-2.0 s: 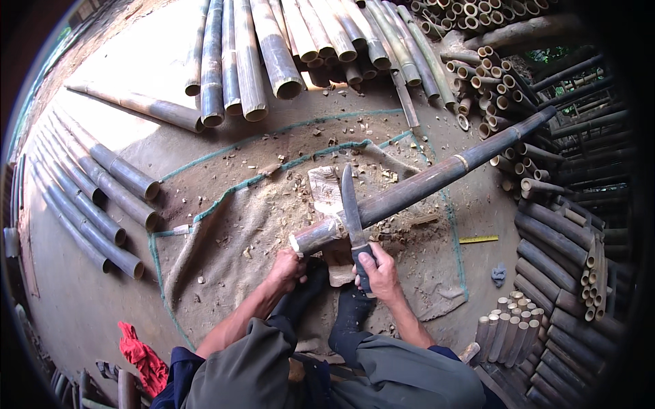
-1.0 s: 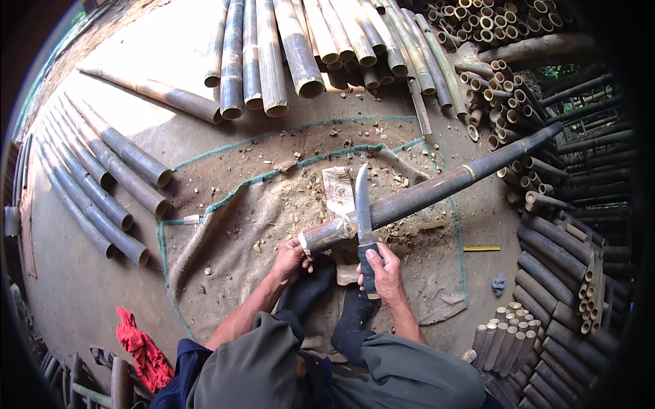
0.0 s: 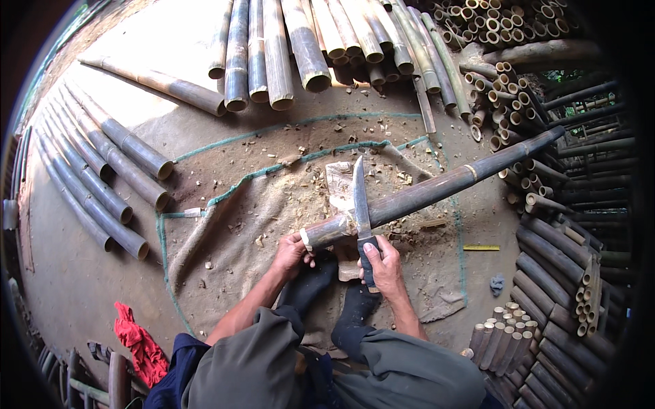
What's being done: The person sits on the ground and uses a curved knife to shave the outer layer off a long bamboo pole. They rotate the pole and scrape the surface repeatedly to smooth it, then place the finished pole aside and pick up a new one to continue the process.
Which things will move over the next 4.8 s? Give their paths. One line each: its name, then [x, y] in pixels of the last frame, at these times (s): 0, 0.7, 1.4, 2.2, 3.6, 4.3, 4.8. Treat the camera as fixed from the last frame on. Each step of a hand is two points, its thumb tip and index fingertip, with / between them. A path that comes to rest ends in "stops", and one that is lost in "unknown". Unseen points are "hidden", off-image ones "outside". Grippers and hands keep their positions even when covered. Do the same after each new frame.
curved knife with black handle: [363, 223] [359, 224] [367, 223] [384, 219] [333, 227] [371, 220] [413, 214]
right hand: [369, 242]/[364, 246] [366, 244]/[362, 248] [371, 242]/[366, 246] [383, 238]/[376, 242] [342, 254]/[337, 254] [373, 239]/[371, 242] [395, 231]/[390, 234]

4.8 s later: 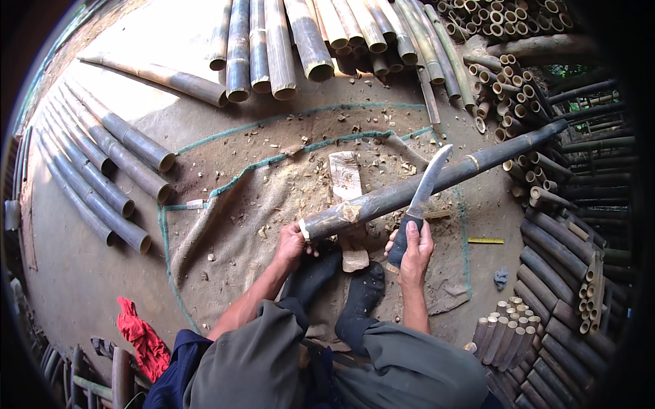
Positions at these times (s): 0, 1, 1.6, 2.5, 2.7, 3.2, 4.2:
curved knife with black handle: [417, 207] [349, 222] [407, 210] [353, 220] [393, 212] [385, 213] [360, 218]
right hand: [399, 224]/[393, 227] [356, 243]/[355, 243] [404, 225]/[397, 228] [367, 233]/[366, 235] [391, 226]/[385, 229] [366, 230]/[361, 236] [364, 232]/[361, 236]

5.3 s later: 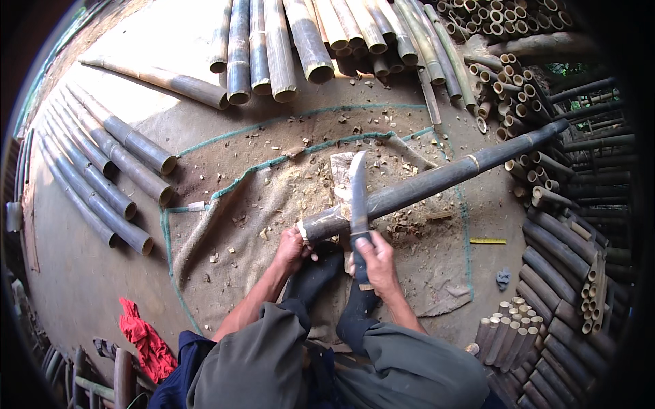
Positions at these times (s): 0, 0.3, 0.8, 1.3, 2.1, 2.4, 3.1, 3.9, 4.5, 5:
curved knife with black handle: [359, 220] [365, 203] [440, 234] [448, 241] stops
long dark bamboo pole: [443, 177] [440, 173] [435, 164] [447, 183] [285, 101] [236, 66] [200, 74] [237, 20] [245, 20] [244, 14]
left hand: [311, 231]/[317, 229] [303, 227]/[314, 224] [282, 213]/[296, 223] [198, 284]/[191, 268] [174, 373]/[166, 353] [221, 394]/[209, 373] [215, 355]/[203, 343] [258, 85]/[228, 75] [266, 75]/[253, 95] [261, 81]/[246, 89]
right hand: [353, 244]/[350, 248] [360, 238]/[353, 234] [417, 241]/[435, 240] [452, 183]/[435, 175] [265, 131]/[244, 134] [210, 124]/[208, 133] [199, 117]/[202, 115] [340, 227]/[330, 222] [362, 249]/[357, 243] [355, 238]/[356, 226]

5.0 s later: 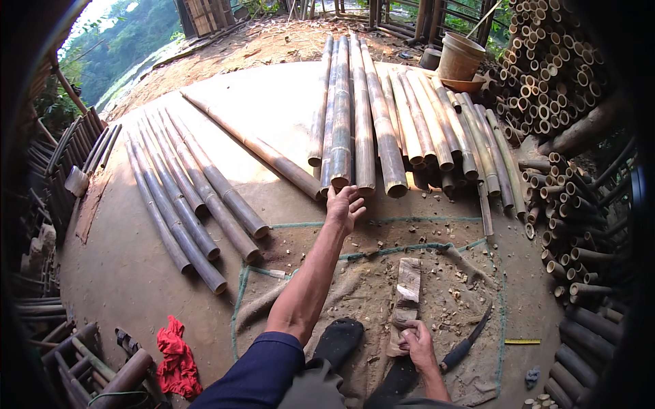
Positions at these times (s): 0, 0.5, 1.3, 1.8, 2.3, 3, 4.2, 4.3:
long brown bamboo pole: [252, 144] [252, 144] [244, 142] [233, 159] [229, 183] [303, 226] [309, 235] [312, 236]
left hand: [353, 187]/[338, 189] [329, 262]/[323, 256] [301, 301]/[284, 276] [303, 301]/[284, 277] [293, 302]/[276, 279] [335, 283]/[348, 270] [353, 292]/[362, 282] [353, 292]/[362, 282]
right hand: [403, 331]/[406, 321] [402, 177]/[397, 183] [295, 205]/[302, 179] [292, 206]/[304, 187] [314, 269]/[331, 251] [382, 344]/[409, 332] [442, 357]/[446, 345] [438, 358]/[442, 346]

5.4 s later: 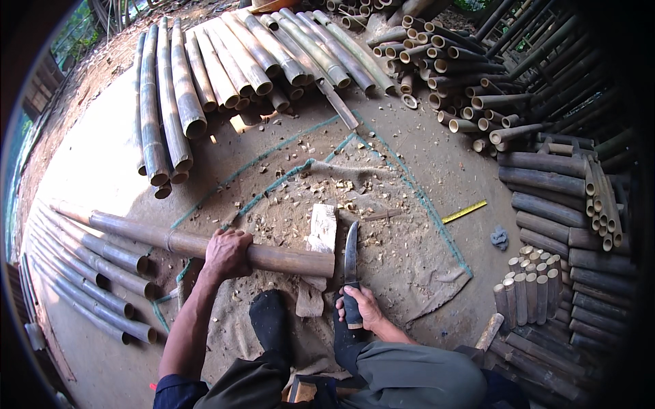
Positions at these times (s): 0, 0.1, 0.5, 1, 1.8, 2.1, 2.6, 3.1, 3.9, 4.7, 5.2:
right hand: [347, 287]/[342, 292] [347, 287]/[342, 292] [343, 284]/[339, 290] [338, 277]/[335, 284] [341, 276]/[338, 283] [348, 273]/[344, 281] [350, 271]/[347, 280] [349, 272]/[344, 281] [349, 273]/[345, 281] [339, 275]/[335, 284] [339, 276]/[335, 284]

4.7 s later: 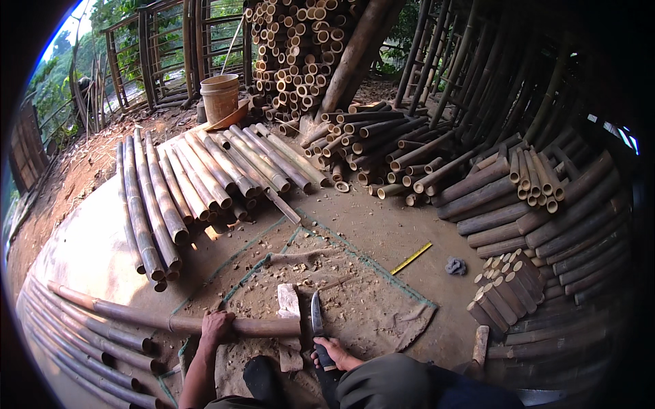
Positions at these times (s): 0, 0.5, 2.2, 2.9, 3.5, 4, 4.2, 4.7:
curved knife with black handle: [318, 330] [318, 331] hidden [305, 318] [302, 319] [300, 322] [287, 319] [295, 323]
right hand: [314, 338]/[315, 347] [314, 338]/[314, 347] [354, 335]/[354, 333] [319, 337]/[323, 326] [315, 336]/[317, 322] [317, 337]/[322, 327] [308, 340]/[314, 327] [310, 336]/[315, 325]

